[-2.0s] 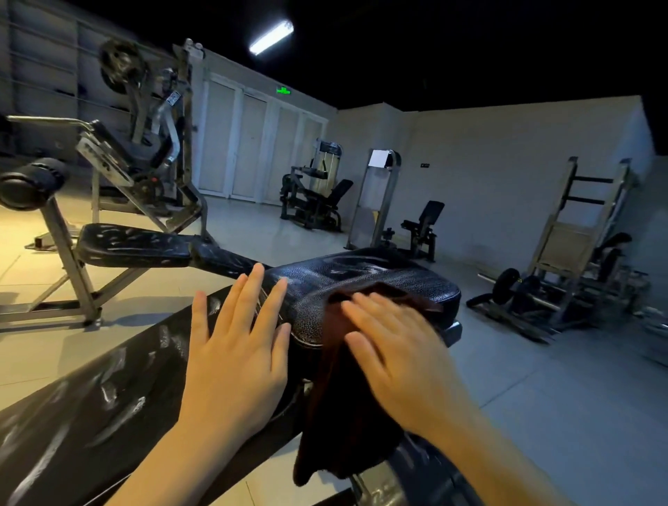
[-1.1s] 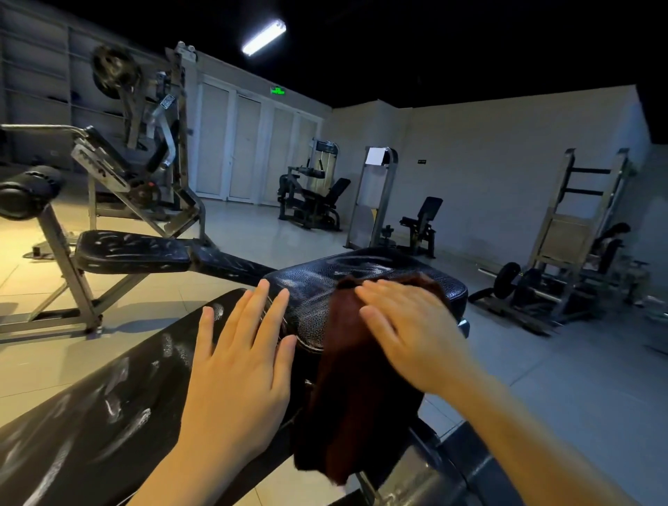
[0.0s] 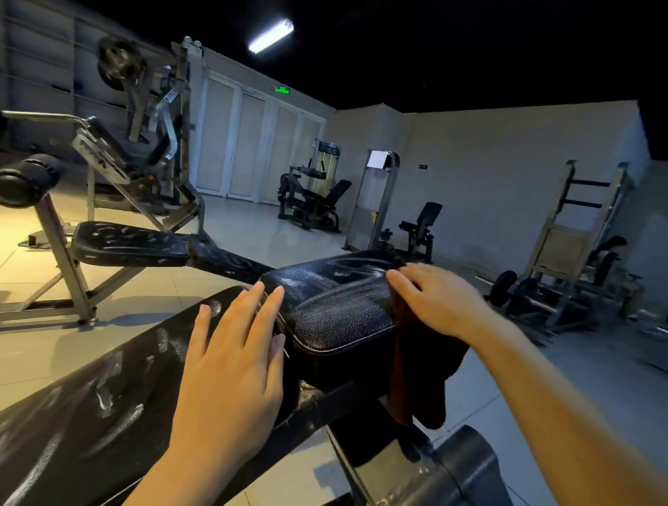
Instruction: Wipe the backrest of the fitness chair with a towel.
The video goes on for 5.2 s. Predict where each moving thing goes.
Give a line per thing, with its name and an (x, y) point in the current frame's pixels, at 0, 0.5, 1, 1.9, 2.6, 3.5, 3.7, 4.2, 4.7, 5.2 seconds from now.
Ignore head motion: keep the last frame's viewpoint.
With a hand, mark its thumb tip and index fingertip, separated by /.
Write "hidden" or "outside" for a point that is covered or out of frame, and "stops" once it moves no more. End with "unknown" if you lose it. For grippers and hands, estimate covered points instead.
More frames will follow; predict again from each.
dark reddish-brown towel: (423, 349) (390, 382) (384, 358) (369, 381) (366, 378) (418, 345) (412, 348) (344, 400) (378, 376) (327, 428)
left hand: (281, 337)/(279, 294) (272, 339)/(279, 292) (265, 346)/(277, 290) (283, 333)/(279, 289) (286, 334)/(282, 294) (283, 340)/(278, 299) (286, 335)/(281, 296) (270, 334)/(273, 289) (270, 327)/(275, 285) (223, 347)/(236, 304)
right hand: (386, 272)/(389, 267) (392, 316)/(383, 296) (317, 322)/(314, 291) (312, 330)/(309, 289) (352, 317)/(338, 286) (416, 273)/(418, 276) (384, 277)/(380, 265) (362, 313)/(359, 306) (336, 289)/(340, 286) (290, 329)/(284, 337)

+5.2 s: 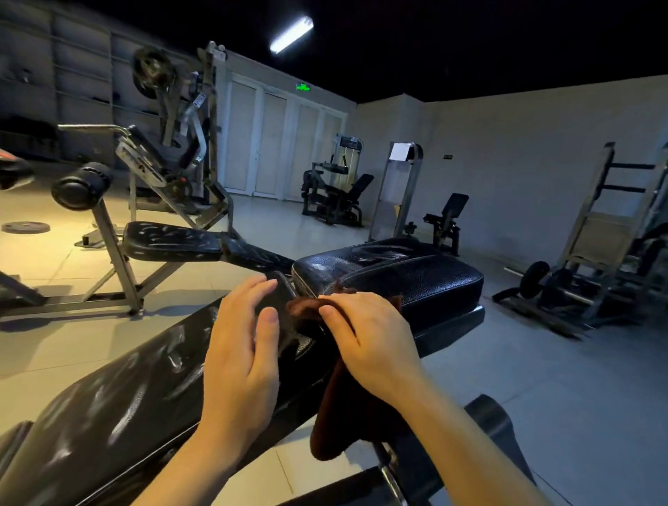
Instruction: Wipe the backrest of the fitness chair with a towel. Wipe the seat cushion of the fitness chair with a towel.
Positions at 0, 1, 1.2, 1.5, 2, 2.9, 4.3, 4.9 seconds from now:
dark reddish-brown towel: (355, 381) (223, 437) (187, 475) (202, 502) outside outside (214, 441) (232, 424)
left hand: (272, 309)/(279, 278) (211, 374)/(226, 368) outside/(146, 475) outside/(145, 489) outside/(134, 442) outside outside outside
right hand: (323, 299)/(317, 309) (358, 358)/(346, 314) (330, 365)/(317, 339) (316, 339)/(311, 339) (311, 370)/(305, 357) (276, 450)/(257, 404) (250, 381)/(283, 341) (237, 347)/(265, 306)

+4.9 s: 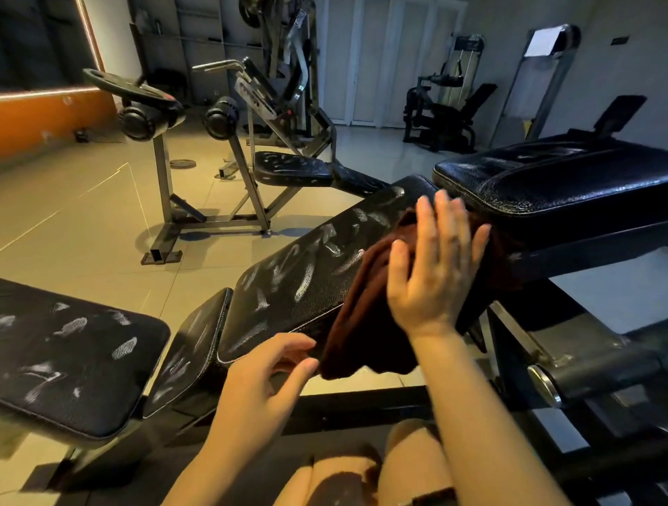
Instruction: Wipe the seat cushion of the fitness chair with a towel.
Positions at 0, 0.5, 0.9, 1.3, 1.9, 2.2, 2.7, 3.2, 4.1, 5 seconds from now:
dark reddish-brown towel: (397, 297) (365, 312) (444, 288) (419, 299) (381, 315) (287, 368) (381, 312) (270, 372) (264, 361) (359, 300)
left hand: (320, 362)/(322, 345) (290, 360)/(281, 337) (285, 376)/(275, 353) (252, 388)/(235, 362) (251, 386)/(225, 354) (228, 387)/(206, 353) (220, 395)/(204, 363) (199, 395)/(196, 365) (195, 390)/(200, 368) (251, 308)/(242, 287)
right hand: (402, 232)/(426, 196) (314, 291)/(324, 267) (405, 278)/(402, 236) unknown

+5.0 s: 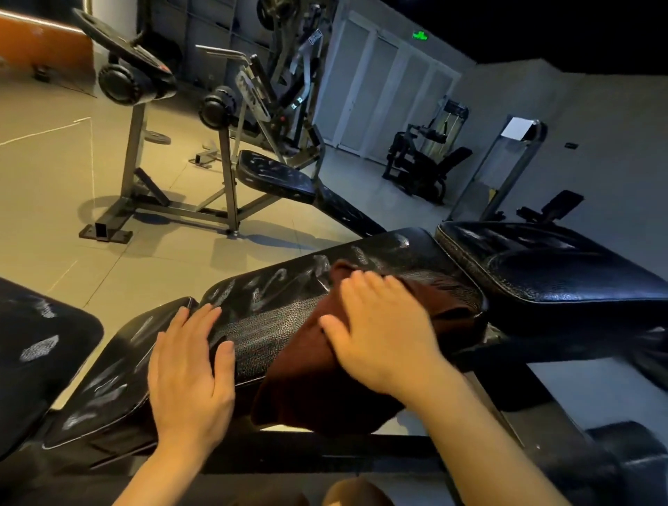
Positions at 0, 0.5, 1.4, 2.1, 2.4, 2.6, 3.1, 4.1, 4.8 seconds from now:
dark reddish-brown towel: (350, 353) (369, 345) (220, 405) (224, 383) (216, 408) (329, 369) (259, 381) (250, 406) (341, 379)
left hand: (225, 338)/(217, 308) (221, 340)/(214, 308) (123, 405)/(128, 367) (108, 414)/(116, 382) (85, 430)/(93, 392) (124, 427)/(133, 390) (166, 417)/(165, 374) (166, 433)/(164, 382) (263, 410)/(246, 366)
right hand: (316, 308)/(337, 272) (393, 299)/(414, 273) (191, 397)/(218, 368) (165, 352)/(186, 318) (192, 386)/(206, 364) (343, 311)/(356, 305) (223, 351)/(245, 320) (208, 375)/(228, 356) (293, 328)/(307, 326)

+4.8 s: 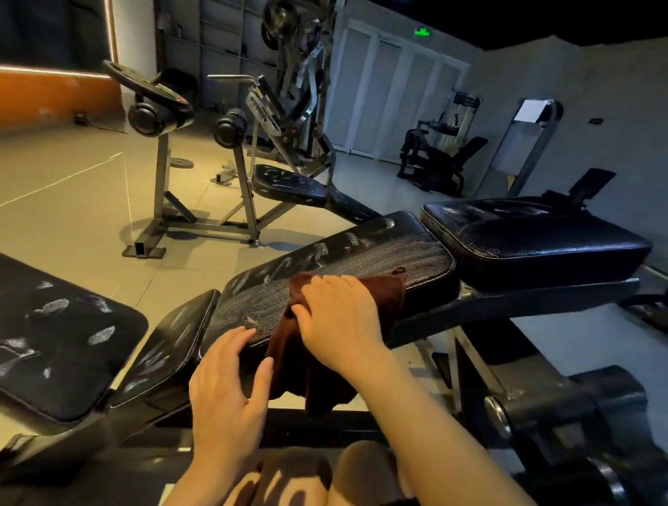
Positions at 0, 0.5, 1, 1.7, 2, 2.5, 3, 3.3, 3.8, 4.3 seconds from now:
dark reddish-brown towel: (334, 336) (258, 376) (221, 413) (280, 353) (331, 351) (279, 377) (403, 316) (447, 308) (443, 337) (437, 293)
left hand: (269, 357)/(257, 330) (191, 390)/(210, 372) (144, 370)/(157, 353) (263, 299)/(250, 282) (319, 287)/(302, 265) (244, 314)/(230, 304) (405, 261)/(378, 237) (445, 240)/(427, 220) (461, 303)/(471, 290) (449, 209)/(448, 207)
right hand: (290, 295)/(304, 296) (270, 316)/(271, 303) (268, 398)/(276, 372) (320, 349)/(335, 340) (381, 339)/(392, 342) (314, 353)/(333, 351) (453, 313)/(458, 308) (496, 307)/(502, 309) (498, 329)/(500, 326) (486, 271)/(493, 271)

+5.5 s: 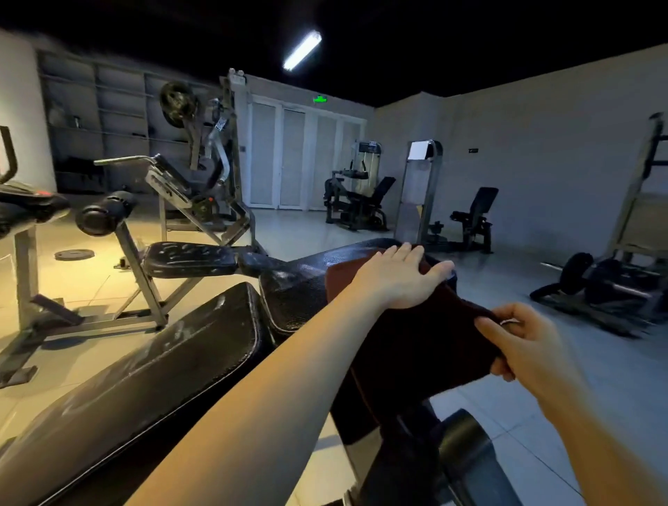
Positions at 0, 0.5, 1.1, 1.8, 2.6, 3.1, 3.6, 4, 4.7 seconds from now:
dark reddish-brown towel: (412, 332) (380, 326) (424, 318) (326, 356) outside outside (156, 409) outside outside
left hand: (448, 262)/(419, 244) (426, 269)/(408, 248) (474, 280)/(454, 269) (342, 310)/(332, 278) outside outside (210, 392)/(219, 336) outside/(90, 466) outside
right hand: (476, 318)/(479, 322) (423, 317)/(422, 278) (478, 319)/(476, 292) (370, 343)/(363, 310) outside outside (209, 446)/(197, 445) outside outside

